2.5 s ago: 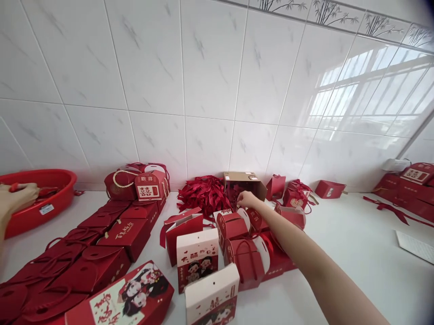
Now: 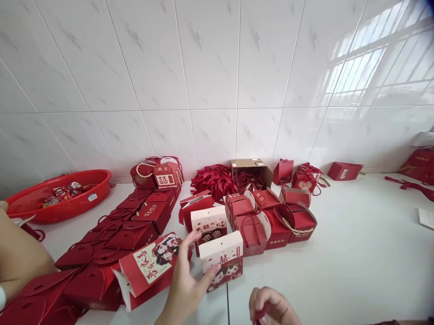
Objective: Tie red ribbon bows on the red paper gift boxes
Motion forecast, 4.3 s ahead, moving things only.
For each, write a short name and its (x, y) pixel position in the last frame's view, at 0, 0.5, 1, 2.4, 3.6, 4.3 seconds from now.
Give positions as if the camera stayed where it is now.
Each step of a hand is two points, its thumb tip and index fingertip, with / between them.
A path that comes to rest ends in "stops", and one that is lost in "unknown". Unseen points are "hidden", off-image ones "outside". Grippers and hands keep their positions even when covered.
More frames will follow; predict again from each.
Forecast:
red and white gift box with cartoon couple faces: (222, 262) (227, 282) (225, 285) (229, 320) (238, 314) (234, 298)
red ribbon strap: hidden (237, 288) (229, 281) (189, 302) (216, 304) (218, 324)
left hand: (211, 260)/(195, 233) (218, 275)/(220, 271) (220, 271)/(220, 272) (193, 301)/(193, 307) (222, 300)/(226, 290) (221, 320)/(229, 308)

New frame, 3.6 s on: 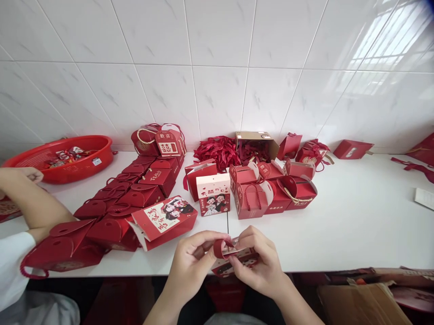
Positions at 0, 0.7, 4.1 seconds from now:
red and white gift box with cartoon couple faces: (235, 258) (233, 247) (297, 159)
red ribbon strap: (220, 248) (222, 262) hidden
left hand: (225, 246)/(229, 239) (224, 260)/(232, 251) unknown

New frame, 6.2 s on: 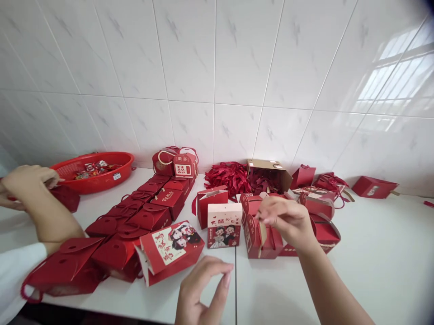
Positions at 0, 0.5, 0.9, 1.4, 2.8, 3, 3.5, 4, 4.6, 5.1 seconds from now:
red and white gift box with bride and groom: (224, 226) (224, 226) (224, 226) (224, 226) (240, 304) (241, 304) (237, 304) (240, 305) (255, 294) (256, 303)
tan ribbon strap: hidden outside outside hidden (234, 311) (235, 312) (239, 312) (235, 310) (220, 299) outside
left hand: (229, 281)/(235, 276) outside outside (239, 286)/(235, 272) (227, 283)/(232, 281) (228, 282)/(233, 283) (228, 281)/(231, 284) (235, 303)/(234, 292) (212, 306)/(214, 313) (235, 303)/(242, 305)
right hand: (266, 218)/(265, 223) outside outside outside (242, 292)/(241, 293) (243, 291)/(240, 294) (245, 289)/(242, 293) (243, 289)/(250, 278) (256, 297)/(267, 300) outside

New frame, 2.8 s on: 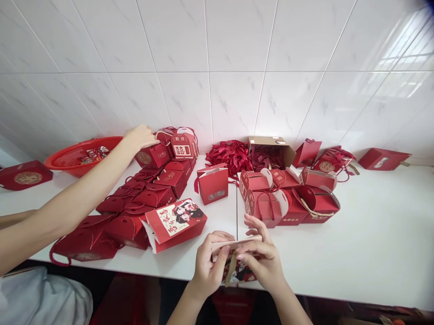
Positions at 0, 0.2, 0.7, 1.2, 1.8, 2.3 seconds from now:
red and white gift box with bride and groom: (238, 262) (239, 262) (236, 261) (239, 263) (251, 254) (252, 260)
tan ribbon strap: (231, 267) (232, 268) (235, 268) (232, 266) (218, 258) (233, 285)
left hand: (225, 246)/(229, 245) (226, 246)/(231, 246) (226, 245)/(229, 247) (232, 262)/(231, 253) (210, 264)/(212, 269) (230, 262)/(236, 263)
right hand: (238, 253)/(237, 254) (240, 252)/(236, 255) (241, 250)/(238, 253) (239, 250)/(246, 242) (251, 256)/(260, 258) (247, 287)/(259, 281)

